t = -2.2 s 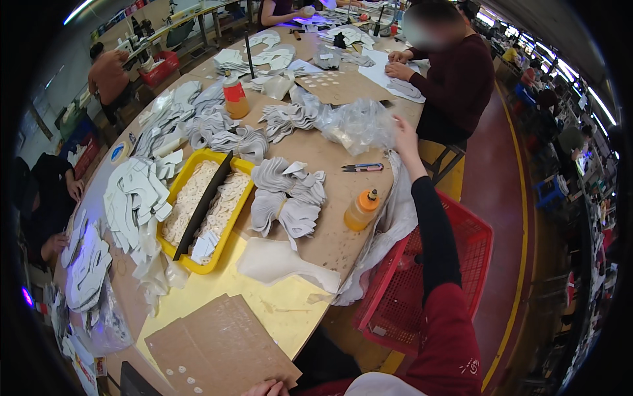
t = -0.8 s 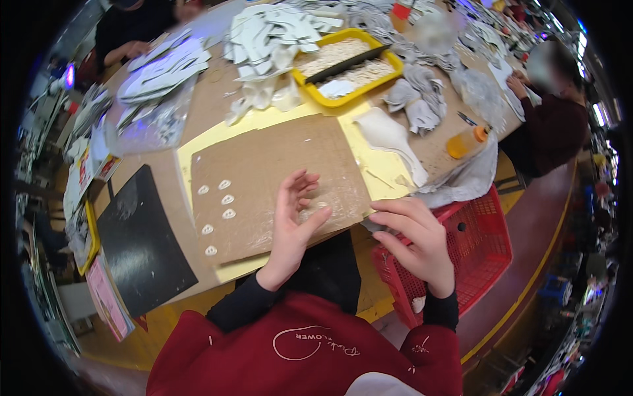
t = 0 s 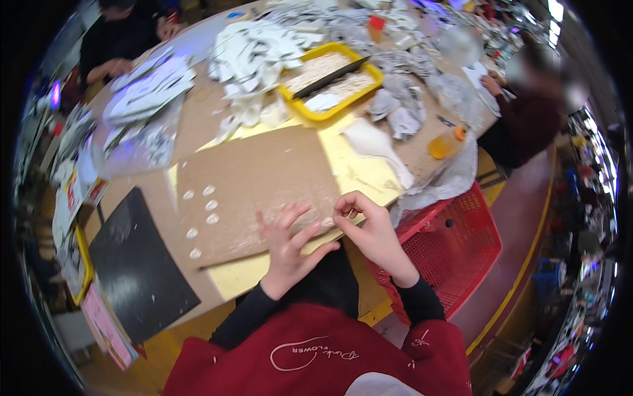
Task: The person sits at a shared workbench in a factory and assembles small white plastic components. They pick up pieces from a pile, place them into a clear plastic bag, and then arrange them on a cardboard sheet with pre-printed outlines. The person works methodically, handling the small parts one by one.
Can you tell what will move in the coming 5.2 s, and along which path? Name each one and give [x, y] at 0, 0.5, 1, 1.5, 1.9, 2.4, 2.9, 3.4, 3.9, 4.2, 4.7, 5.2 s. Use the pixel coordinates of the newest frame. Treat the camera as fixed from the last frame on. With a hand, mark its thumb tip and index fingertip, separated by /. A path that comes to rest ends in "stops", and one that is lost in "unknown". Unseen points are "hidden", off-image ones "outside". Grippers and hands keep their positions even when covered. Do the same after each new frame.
small white plastic piece: [328, 222] [493, 149] [475, 120] [474, 116] [473, 115] hidden hidden hidden hidden hidden hidden hidden
left hand: [329, 241]/[317, 221] [300, 238]/[299, 234] [313, 248]/[311, 243] [319, 246]/[317, 240] [323, 246]/[321, 239] [324, 251]/[322, 243] [337, 270]/[336, 259] [226, 257]/[215, 238] [209, 260]/[199, 247] stops
right hand: [338, 217]/[340, 207] [496, 152]/[496, 149] [479, 123]/[478, 121] [475, 123]/[474, 120] [474, 122]/[472, 121] [481, 122]/[478, 114] [522, 125]/[531, 116] [450, 180]/[460, 164] [276, 273]/[258, 262] [271, 275]/[258, 262] stops

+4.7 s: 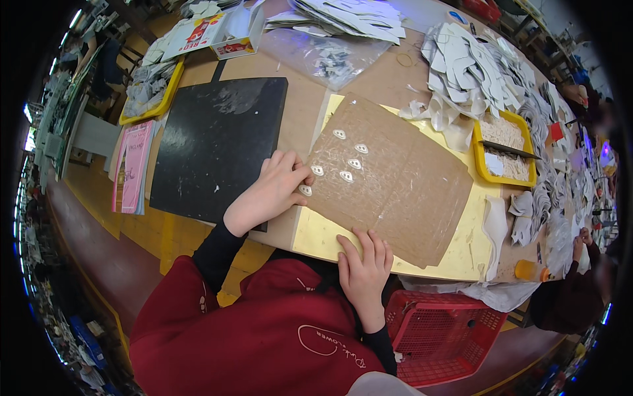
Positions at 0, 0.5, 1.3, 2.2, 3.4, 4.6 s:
left hand: [303, 203]/[307, 184] [302, 202]/[304, 183] [303, 202]/[305, 185] [301, 201]/[302, 189] [302, 180]/[300, 174] [355, 242]/[369, 220]

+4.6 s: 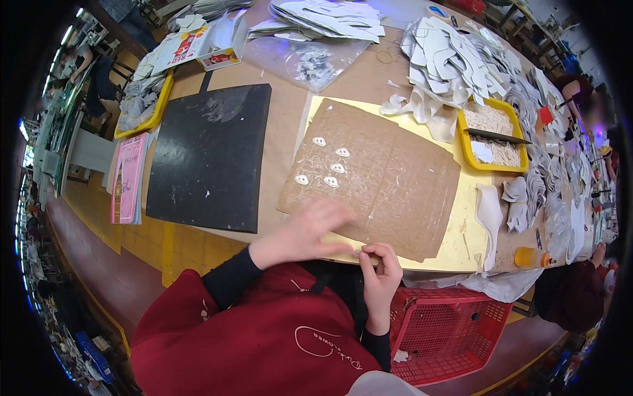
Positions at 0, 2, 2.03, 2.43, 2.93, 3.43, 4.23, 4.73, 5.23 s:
left hand: [345, 239]/[357, 216] [293, 195]/[297, 179] [293, 195]/[297, 179] [292, 204]/[298, 191] [291, 194]/[296, 177] [289, 194]/[296, 177] [294, 173]/[294, 144] [298, 179]/[301, 141] [287, 163]/[296, 143]
right hand: [360, 255]/[364, 250] [329, 267]/[341, 241] [329, 267]/[341, 240] [329, 264]/[339, 237] stops

